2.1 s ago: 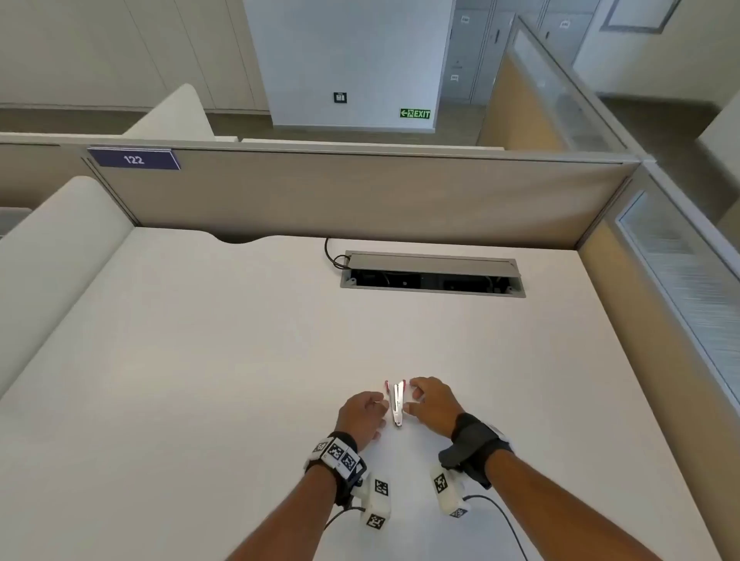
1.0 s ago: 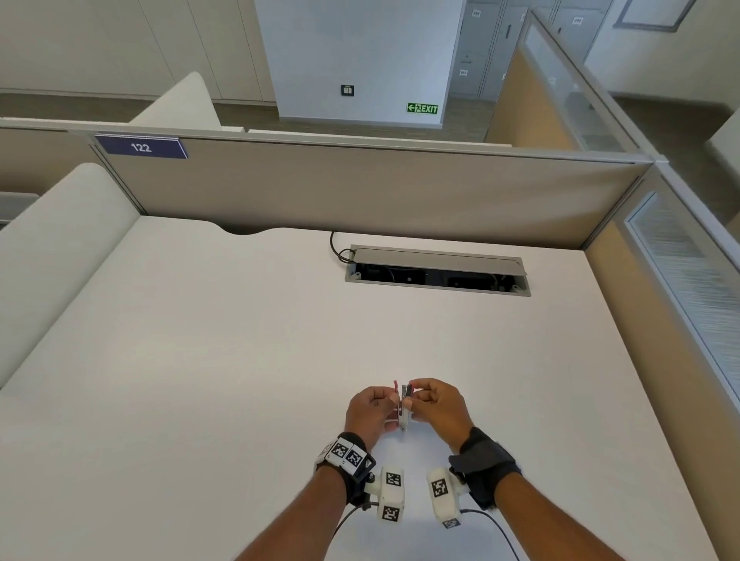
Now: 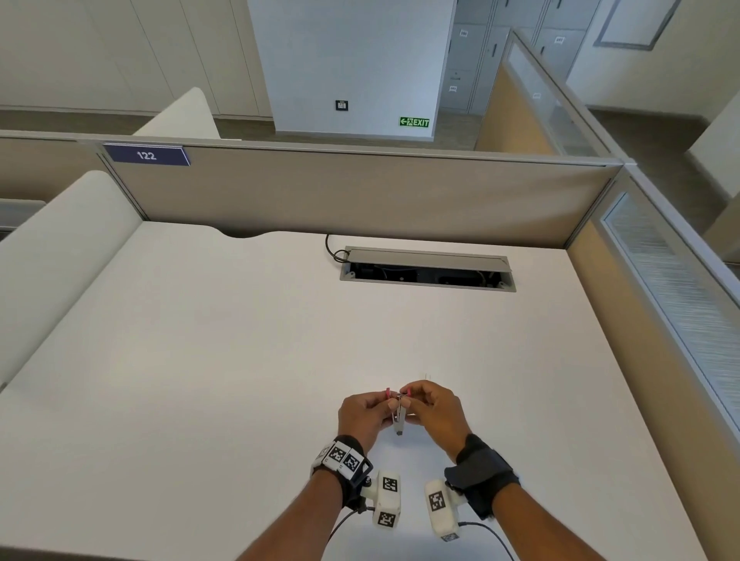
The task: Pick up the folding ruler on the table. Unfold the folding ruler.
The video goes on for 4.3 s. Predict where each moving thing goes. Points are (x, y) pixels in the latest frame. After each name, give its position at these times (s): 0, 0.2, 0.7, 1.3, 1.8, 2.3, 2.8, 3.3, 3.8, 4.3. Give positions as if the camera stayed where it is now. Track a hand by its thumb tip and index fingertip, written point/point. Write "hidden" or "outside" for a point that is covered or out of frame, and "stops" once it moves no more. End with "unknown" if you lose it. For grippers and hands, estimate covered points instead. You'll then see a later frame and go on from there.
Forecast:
small metal stapler with pink tips: (398, 412) (398, 415) (389, 407) (384, 406) (394, 423) (404, 432) (404, 433) (401, 435) (394, 438) (391, 431)
left hand: (397, 404)/(401, 397) (392, 400)/(395, 397) (358, 397)/(364, 390) (367, 398)/(375, 394) (386, 413)/(395, 407) (397, 423)/(407, 417) (398, 429)/(406, 420) (398, 436)/(405, 422) (390, 430)/(397, 418) (381, 421)/(387, 411)
right hand: (404, 399)/(402, 395) (408, 398)/(408, 395) (423, 409)/(421, 398) (411, 451)/(414, 433) (413, 400)/(409, 400) (406, 393)/(399, 400) (408, 398)/(399, 401) (411, 417)/(399, 415) (402, 423)/(392, 408) (396, 416)/(391, 411)

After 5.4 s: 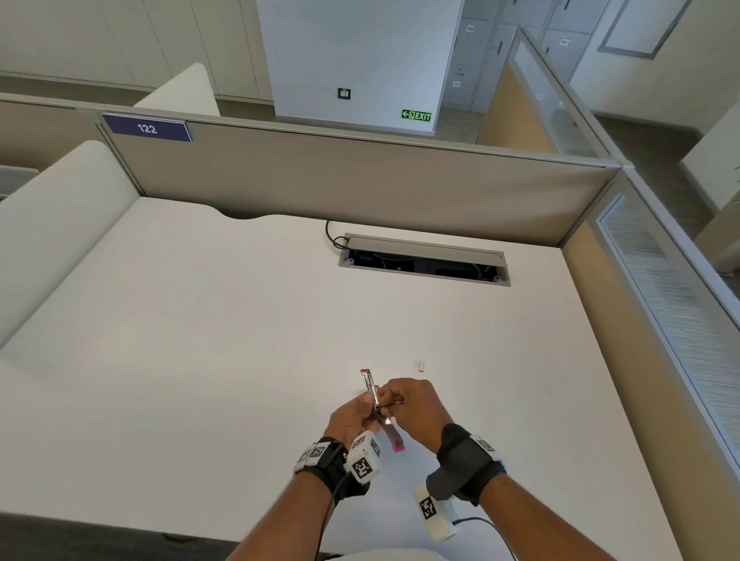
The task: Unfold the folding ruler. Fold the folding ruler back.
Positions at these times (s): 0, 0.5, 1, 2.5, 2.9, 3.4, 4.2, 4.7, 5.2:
small metal stapler with pink tips: (380, 411) (381, 417) (386, 415) (391, 425) (395, 428) (396, 429) (398, 434) (397, 432) (387, 419)
left hand: (373, 406)/(380, 400) (375, 405)/(385, 401) (381, 403)/(391, 400) (384, 417)/(396, 410) (389, 420)/(401, 414) (389, 419)/(401, 413) (394, 422)/(404, 417) (393, 425)/(404, 419) (382, 411)/(393, 404)
right hand: (395, 409)/(388, 411) (403, 409)/(389, 403) (432, 372)/(430, 362) (400, 400)/(400, 400) (404, 405)/(402, 406) (404, 404)/(404, 403) (403, 410)/(404, 393) (399, 393)/(405, 396) (396, 390)/(401, 387)

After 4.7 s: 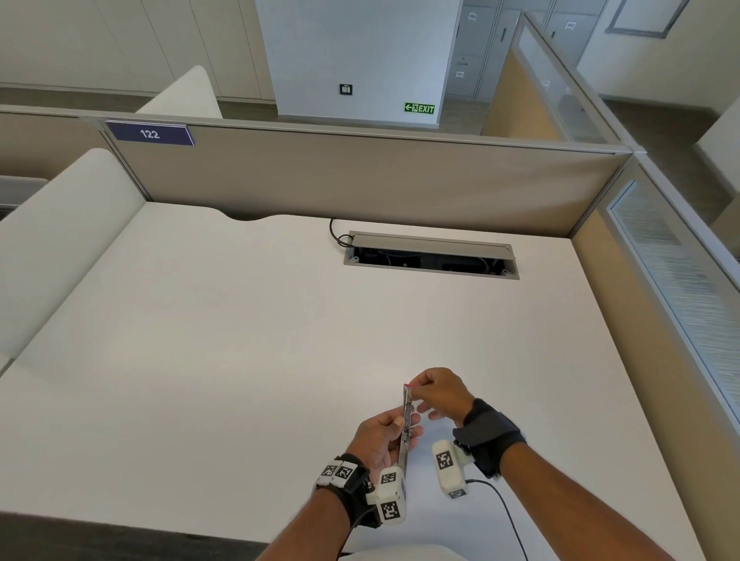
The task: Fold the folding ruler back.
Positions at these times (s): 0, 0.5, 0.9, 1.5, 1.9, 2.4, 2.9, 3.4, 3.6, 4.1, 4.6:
small metal stapler with pink tips: (406, 430) (396, 418) (396, 412) (396, 410) (399, 408) (397, 408) (394, 403) (396, 394) (402, 393) (406, 391) (404, 384)
left hand: (402, 423)/(413, 416) (390, 409)/(401, 402) (392, 402)/(401, 395) (391, 396)/(399, 393) (391, 395)/(399, 391) (391, 396)/(399, 389) (389, 390)/(396, 384) (389, 398)/(391, 392) (398, 402)/(398, 394) (408, 409)/(408, 395) (404, 394)/(404, 387)
right hand: (407, 391)/(413, 394) (404, 388)/(408, 385) (394, 402)/(401, 391) (395, 383)/(399, 387) (396, 375)/(398, 381) (403, 376)/(398, 372) (407, 387)/(397, 418) (412, 392)/(415, 387) (408, 379)/(410, 377) (397, 376)/(409, 387) (397, 375)/(410, 380)

